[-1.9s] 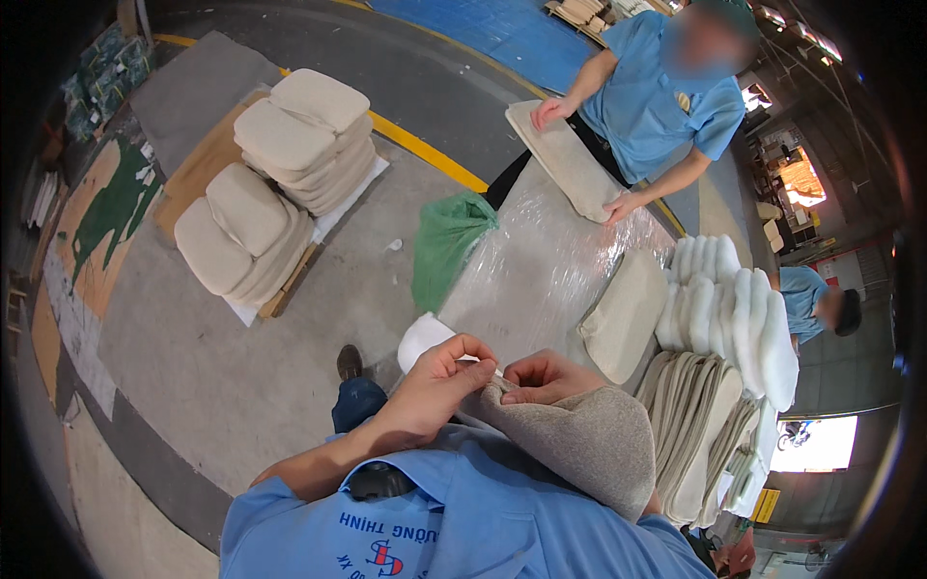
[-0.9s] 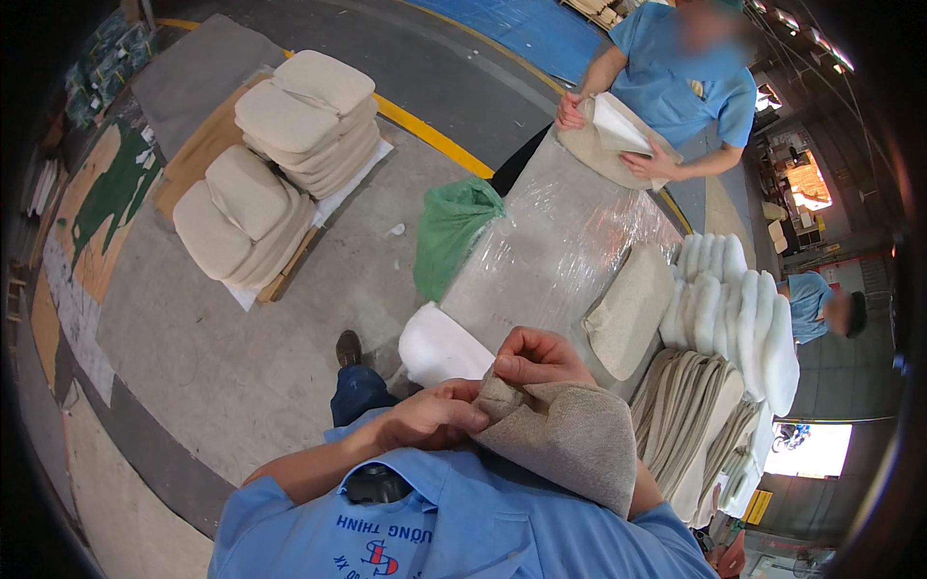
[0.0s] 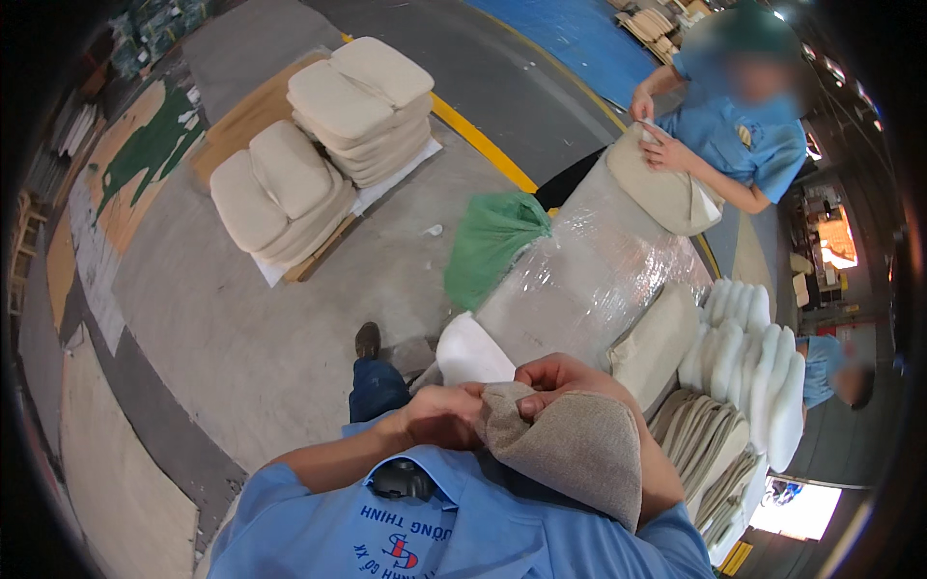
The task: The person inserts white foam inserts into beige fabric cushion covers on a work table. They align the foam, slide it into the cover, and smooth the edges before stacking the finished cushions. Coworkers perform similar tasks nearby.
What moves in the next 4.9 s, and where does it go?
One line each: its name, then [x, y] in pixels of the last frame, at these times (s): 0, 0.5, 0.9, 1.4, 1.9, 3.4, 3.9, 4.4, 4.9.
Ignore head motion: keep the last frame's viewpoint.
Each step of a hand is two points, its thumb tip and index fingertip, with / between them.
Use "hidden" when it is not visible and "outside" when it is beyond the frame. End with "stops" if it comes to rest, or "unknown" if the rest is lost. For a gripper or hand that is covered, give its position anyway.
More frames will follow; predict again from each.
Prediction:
beige fabric cushion cover: [572, 446] [544, 415] [513, 402] [524, 387] [529, 383] [563, 407] [495, 383] [494, 395] [538, 467]
left hand: [478, 401]/[517, 399] [452, 359]/[456, 364] [445, 338]/[446, 340] [457, 327]/[458, 322] [455, 345]/[452, 333] [459, 340]/[479, 325] [438, 338]/[453, 328] [433, 299]/[446, 290] [557, 465]/[576, 458]
right hand: [519, 403]/[517, 408] [471, 359]/[473, 363] [465, 342]/[466, 342] [474, 334]/[476, 341] [480, 339]/[483, 342] [633, 510]/[640, 491] [525, 508]/[516, 487] [511, 488]/[517, 470] [511, 497]/[519, 492]

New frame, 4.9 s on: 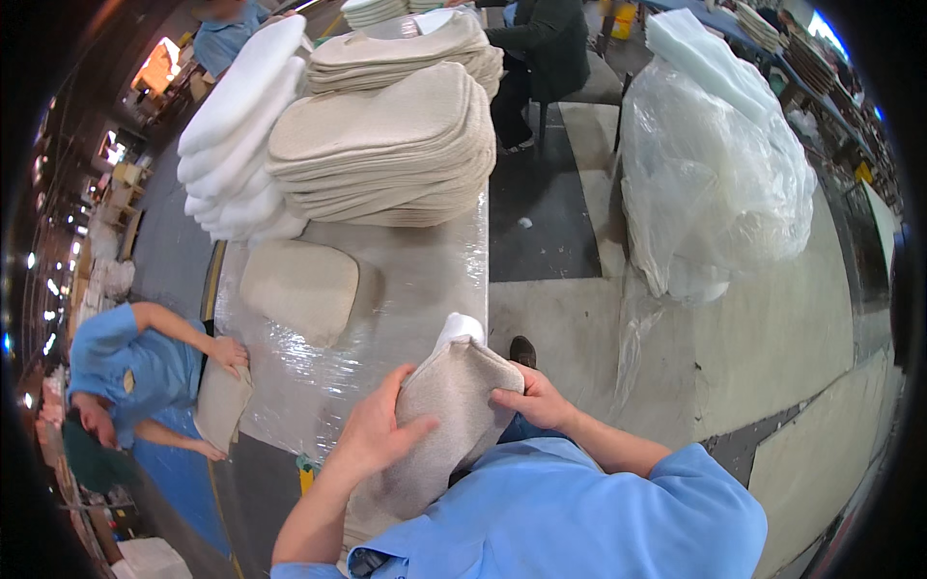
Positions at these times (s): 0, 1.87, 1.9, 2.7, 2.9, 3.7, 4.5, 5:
beige fabric cushion cover: [439, 420] [433, 458] [429, 456] [422, 450] [423, 440] [455, 395] [434, 383] [434, 387]
left hand: [416, 430]/[404, 392] [479, 407]/[471, 406] [475, 405]/[467, 403] [459, 394]/[449, 388] [456, 371]/[459, 359] [471, 344]/[475, 337] [476, 329]/[476, 333] [473, 322]/[472, 327]
right hand: [493, 397]/[488, 381] [484, 412]/[472, 401] [484, 409]/[474, 404] [472, 410]/[471, 408] [473, 392]/[476, 388] [487, 353]/[492, 363] [479, 350]/[480, 358] [476, 345]/[478, 357]

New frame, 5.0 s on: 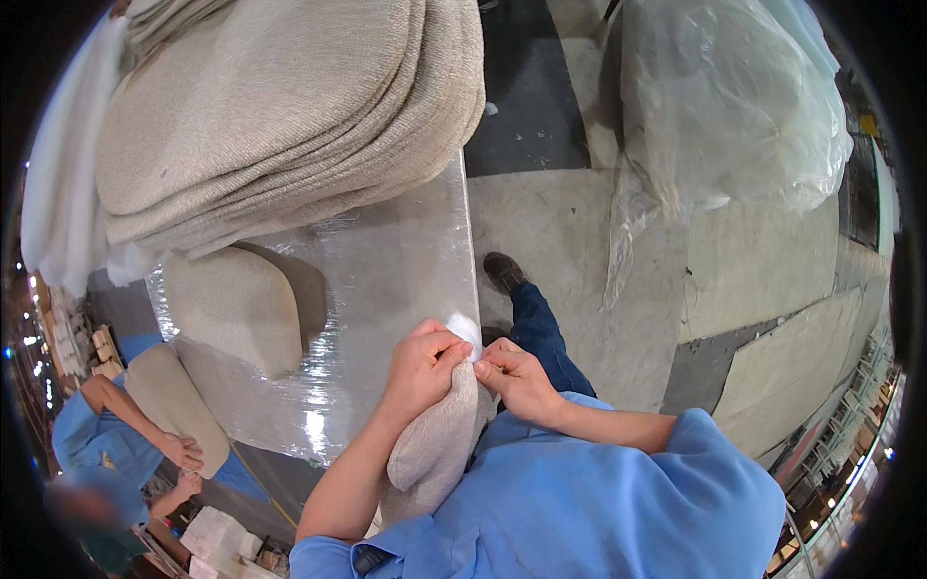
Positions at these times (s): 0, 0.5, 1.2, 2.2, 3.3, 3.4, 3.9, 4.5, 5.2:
beige fabric cushion cover: [437, 441] [441, 436] [488, 446] [467, 496] [473, 468] [468, 462] [460, 439] [463, 433] [420, 423]
white foam insert: [463, 330] [463, 330] [463, 330] [463, 330] [463, 330] [463, 330] [420, 385] [424, 393] [429, 400]
left hand: [467, 348]/[465, 348] [468, 328]/[466, 332] [447, 467]/[448, 465] [484, 539]/[478, 514] [423, 481]/[424, 475] [422, 477]/[425, 470] [425, 465]/[429, 464] [424, 476]/[431, 469] [465, 455]/[457, 439]
right hand: [473, 368]/[476, 374] [474, 348]/[474, 359] [507, 343]/[496, 340] [448, 471]/[448, 458] [416, 468]/[423, 457] [419, 466]/[426, 455] [406, 414]/[402, 399] [405, 385]/[406, 367] [411, 416]/[408, 407]

